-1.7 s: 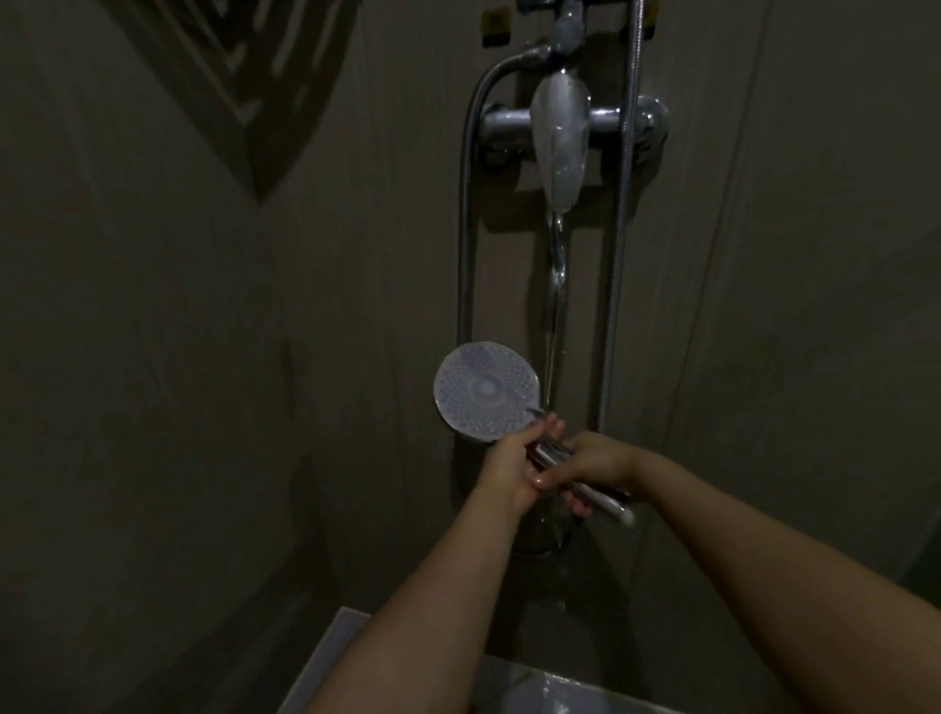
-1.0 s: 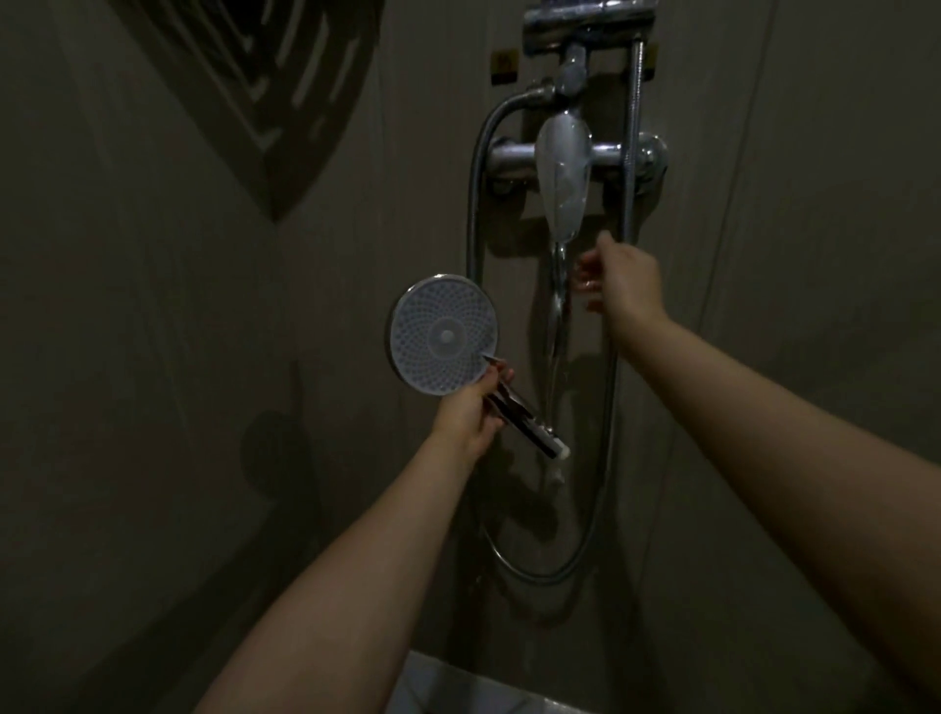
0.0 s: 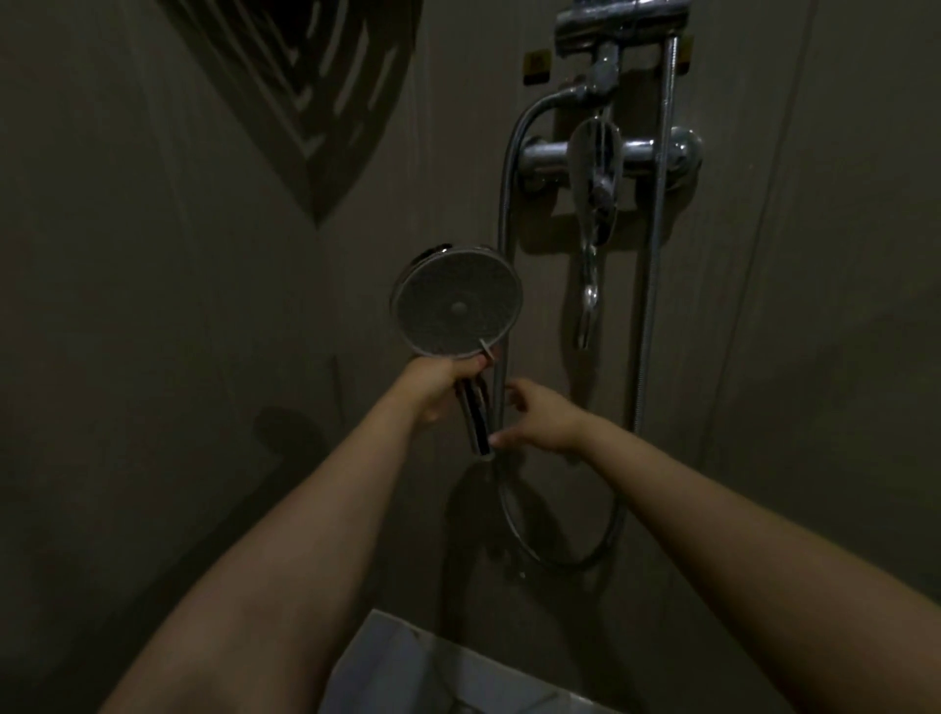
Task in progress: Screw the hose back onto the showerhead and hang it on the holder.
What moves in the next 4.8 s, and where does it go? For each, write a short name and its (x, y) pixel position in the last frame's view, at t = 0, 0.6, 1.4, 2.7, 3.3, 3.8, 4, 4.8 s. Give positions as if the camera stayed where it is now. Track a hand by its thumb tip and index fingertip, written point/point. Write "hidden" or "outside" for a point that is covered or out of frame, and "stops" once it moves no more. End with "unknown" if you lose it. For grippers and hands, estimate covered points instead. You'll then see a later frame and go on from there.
round chrome showerhead: (462, 324) (459, 290) (420, 302) outside outside outside outside outside
flexible metal shower hose: (566, 567) (566, 567) (566, 567) (566, 567) (566, 567) (604, 554) (650, 437) (619, 343)
left hand: (482, 367)/(482, 352) (465, 342)/(464, 328) (442, 379)/(440, 361) outside outside outside outside outside
right hand: (487, 445)/(502, 389) (452, 407)/(457, 384) (442, 406)/(454, 395) (433, 58)/(430, 52) outside outside outside outside

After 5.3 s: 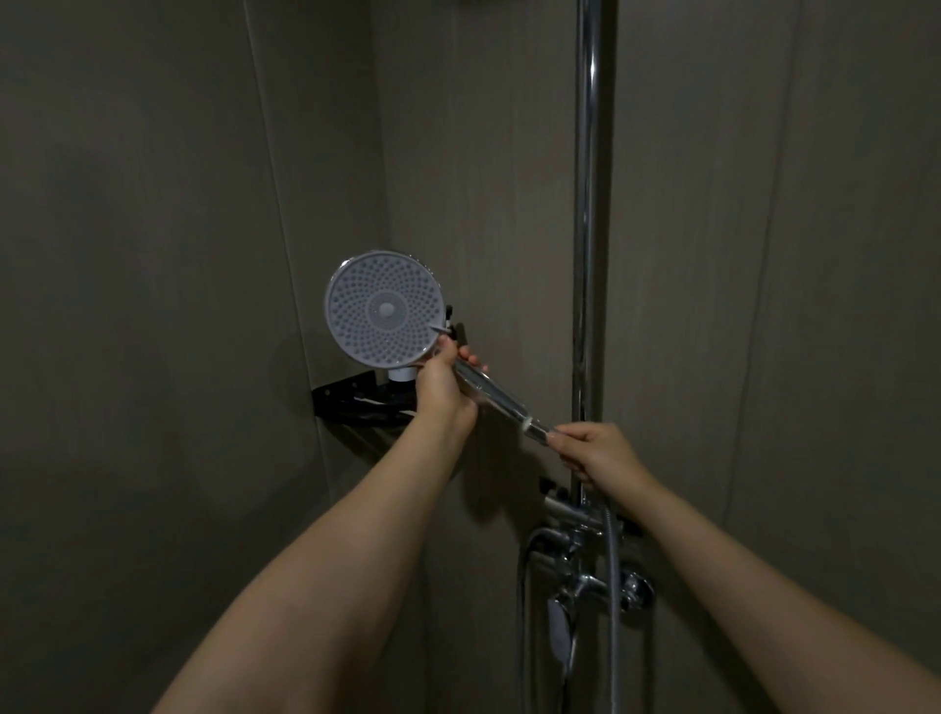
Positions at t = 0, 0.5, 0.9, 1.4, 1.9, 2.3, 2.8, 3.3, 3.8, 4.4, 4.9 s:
round chrome showerhead: (406, 325) (407, 319) (404, 318) (403, 325) (399, 332) (406, 328) (407, 332) (406, 336) (405, 341) (406, 344) (414, 344)
right hand: (548, 437)/(537, 440) (548, 415)/(549, 439) (551, 411)/(542, 440) (545, 421)/(541, 451) (542, 427)/(548, 437) (537, 425)/(548, 435) (539, 428)/(547, 432) (545, 422)/(546, 431) (554, 415)/(539, 448) (531, 445)/(544, 433) (551, 426)/(545, 479)

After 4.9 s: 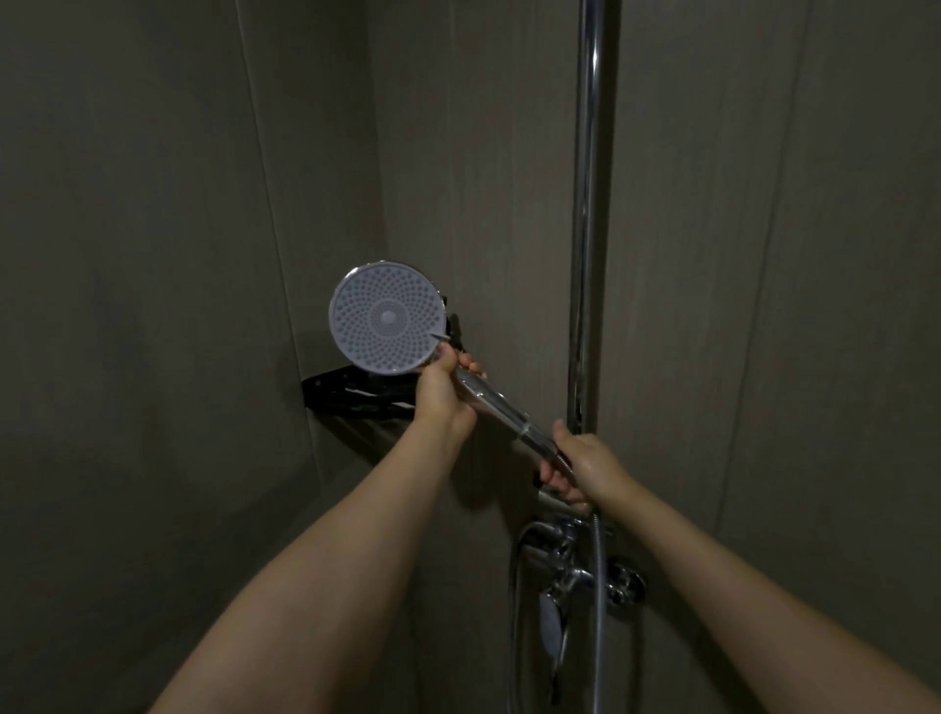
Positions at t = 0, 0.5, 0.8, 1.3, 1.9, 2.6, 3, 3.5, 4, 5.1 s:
round chrome showerhead: (407, 334) (406, 337) (402, 342) (401, 346) (419, 351) (417, 349) (421, 364) (447, 366) (448, 395) (469, 465)
flexible metal shower hose: (598, 648) (609, 652) (601, 655) (599, 657) (619, 662) (602, 670) (587, 679) (569, 691) outside (496, 660)
left hand: (452, 347)/(460, 348) (452, 344)/(459, 351) (447, 347)/(455, 353) (448, 354)/(453, 354) (470, 361)/(472, 362) (484, 358)/(475, 367) (482, 375)/(483, 379) (503, 393)/(498, 397) (513, 424)/(492, 432) (505, 489)/(494, 495)
right hand: (547, 419)/(540, 473) (539, 423)/(542, 435) (548, 418)/(540, 447) (538, 429)/(537, 463) (520, 461)/(541, 472) (512, 489)/(530, 484) (546, 461)/(545, 457) (525, 496)/(523, 490) (506, 552)/(509, 545) (560, 547)/(554, 558)

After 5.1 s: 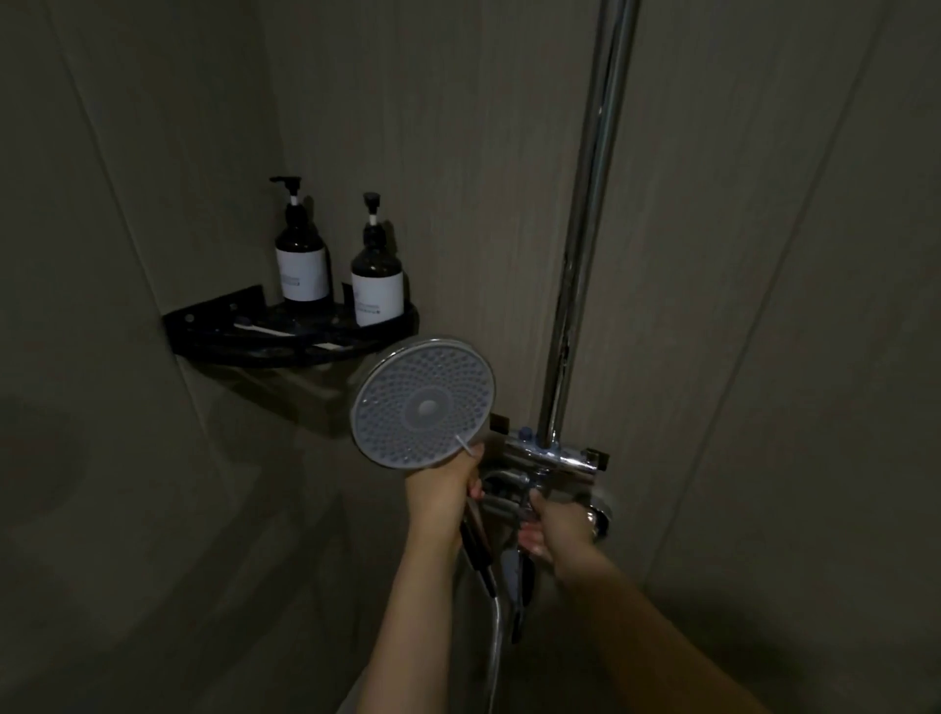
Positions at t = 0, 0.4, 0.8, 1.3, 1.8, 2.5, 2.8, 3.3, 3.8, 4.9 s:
round chrome showerhead: (432, 424) (404, 424) (401, 432) (395, 429) (389, 424) (380, 420) (379, 428) (376, 432) (399, 442) (371, 517)
flexible metal shower hose: (494, 662) (503, 666) (514, 679) (489, 698) (512, 706) outside outside outside outside outside
left hand: (479, 449)/(471, 461) (464, 445)/(447, 460) (465, 451)/(450, 465) (460, 448)/(442, 465) (457, 443)/(440, 461) (446, 441)/(430, 456) (446, 448)/(430, 464) (444, 453)/(426, 469) (418, 481)/(418, 473) (369, 577)/(368, 580)
right hand: (529, 498)/(523, 510) (525, 496)/(514, 495) (524, 496)/(518, 500) (522, 493)/(515, 503) (521, 487)/(519, 511) (534, 492)/(524, 503) (528, 502)/(525, 502) (533, 509)/(520, 501) (526, 574)/(510, 581) (517, 574)/(521, 583)

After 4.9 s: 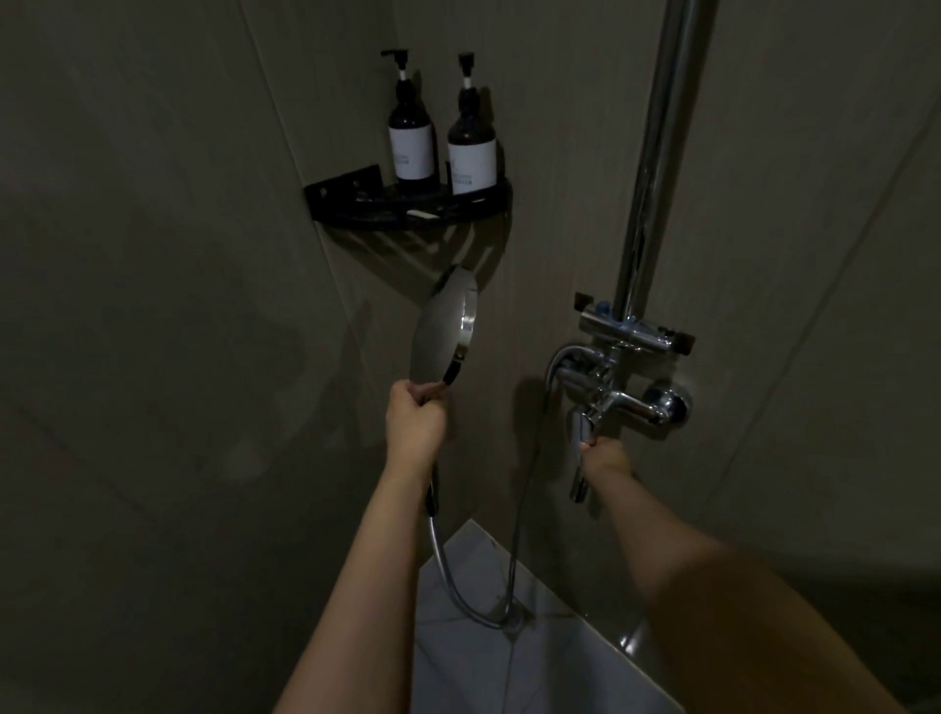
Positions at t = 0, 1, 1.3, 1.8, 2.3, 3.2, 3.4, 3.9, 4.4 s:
round chrome showerhead: (443, 346) (459, 349) (460, 349) (469, 343) (472, 343) (457, 345) (463, 343) (471, 332) (479, 328)
flexible metal shower hose: (491, 623) (507, 626) (507, 623) (503, 618) (513, 627) (503, 634) (506, 634) (522, 623) (524, 620)
left hand: (439, 392)/(436, 390) (449, 397)/(446, 386) (450, 399)/(446, 388) (456, 396)/(451, 383) (463, 395)/(456, 384) (450, 395)/(445, 390) (458, 390)/(451, 390) (469, 380)/(458, 376) (474, 381)/(464, 371)
right hand: (583, 440)/(588, 451) (581, 444)/(583, 456) (582, 443)/(584, 455) (581, 443)/(582, 455) (597, 428)/(596, 434) (619, 346)/(590, 338) (622, 339)/(592, 331) (613, 401)/(606, 391) (583, 453)/(591, 455)

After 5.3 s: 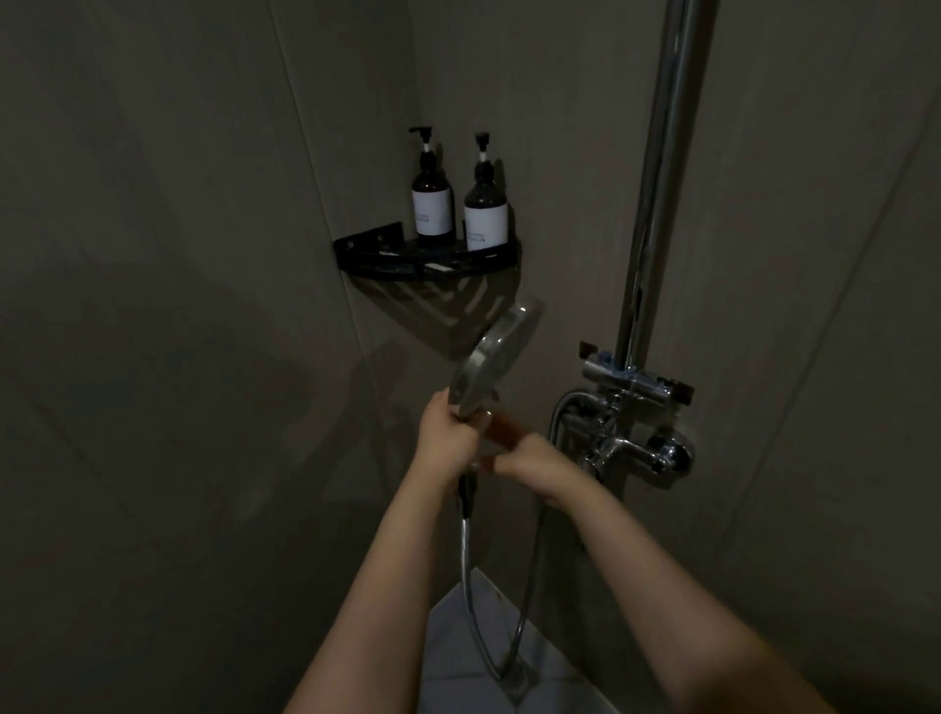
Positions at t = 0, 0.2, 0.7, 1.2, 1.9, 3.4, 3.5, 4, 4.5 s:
round chrome showerhead: (487, 371) (497, 380) (587, 404) (700, 348) (742, 199) (759, 192) (762, 193) (745, 215) (722, 217)
flexible metal shower hose: (498, 676) (492, 659) (579, 623) (605, 642) (595, 528) (626, 525) (625, 519) (578, 504) (608, 504)
left hand: (483, 413)/(489, 392) (504, 420)/(496, 389) (584, 444)/(574, 416) (674, 382)/(673, 360) (684, 369)/(702, 347) (666, 387)/(684, 370) (665, 384)/(683, 366) (642, 369)/(660, 347) (645, 380)/(666, 352)
right hand: (481, 468)/(476, 431) (479, 446)/(475, 423) (554, 465)/(550, 443) (665, 405)/(662, 390) (665, 271)/(675, 273) (685, 255)/(690, 265) (684, 256)/(688, 262) (667, 269)/(671, 283) (668, 283)/(664, 277)

